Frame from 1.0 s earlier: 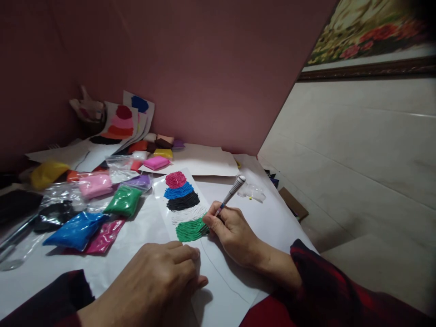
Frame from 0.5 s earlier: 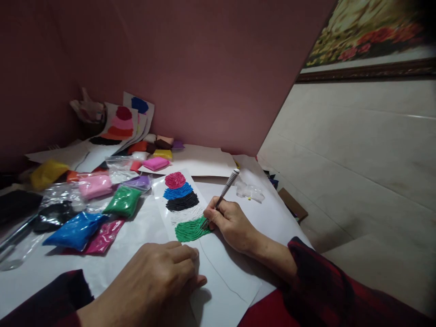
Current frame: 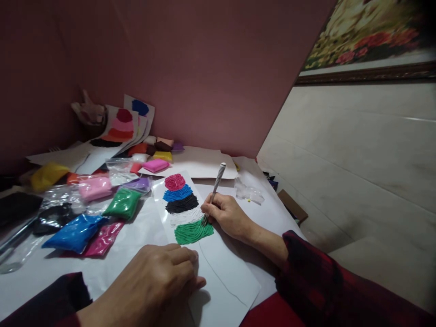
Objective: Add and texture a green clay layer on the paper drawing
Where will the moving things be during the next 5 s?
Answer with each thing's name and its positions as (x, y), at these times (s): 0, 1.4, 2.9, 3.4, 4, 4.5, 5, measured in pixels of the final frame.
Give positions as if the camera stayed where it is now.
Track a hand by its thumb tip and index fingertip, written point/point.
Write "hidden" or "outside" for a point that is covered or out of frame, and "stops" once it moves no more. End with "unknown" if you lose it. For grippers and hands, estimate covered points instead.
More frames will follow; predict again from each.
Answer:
silver metal fork: (214, 193) (223, 194) (219, 194) (219, 199) (220, 198) (224, 194) (228, 193)
right hand: (203, 206)/(206, 213) (206, 204)/(208, 213) (205, 205)/(207, 215) (204, 212)/(206, 223) (206, 210)/(210, 221) (211, 204)/(213, 213) (215, 200)/(217, 210)

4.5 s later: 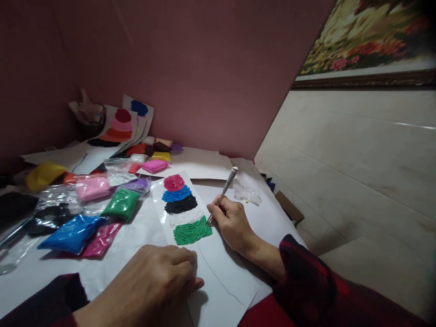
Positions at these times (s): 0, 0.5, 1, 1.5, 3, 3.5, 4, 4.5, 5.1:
right hand: (210, 205)/(212, 214) (214, 201)/(216, 210) (210, 203)/(212, 212) (212, 201)/(214, 212) (208, 210)/(209, 221) (204, 212)/(207, 225) (205, 211)/(206, 225) (205, 212)/(206, 224) (207, 207)/(210, 220)

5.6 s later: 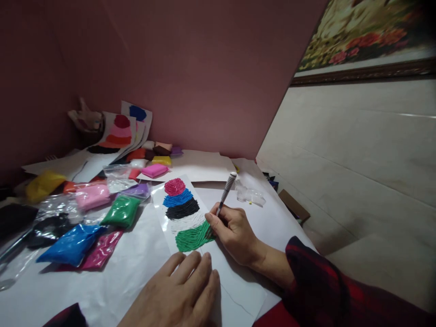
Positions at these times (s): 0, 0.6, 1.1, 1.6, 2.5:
right hand: (208, 213)/(212, 228) (212, 210)/(215, 224) (212, 209)/(215, 221) stops

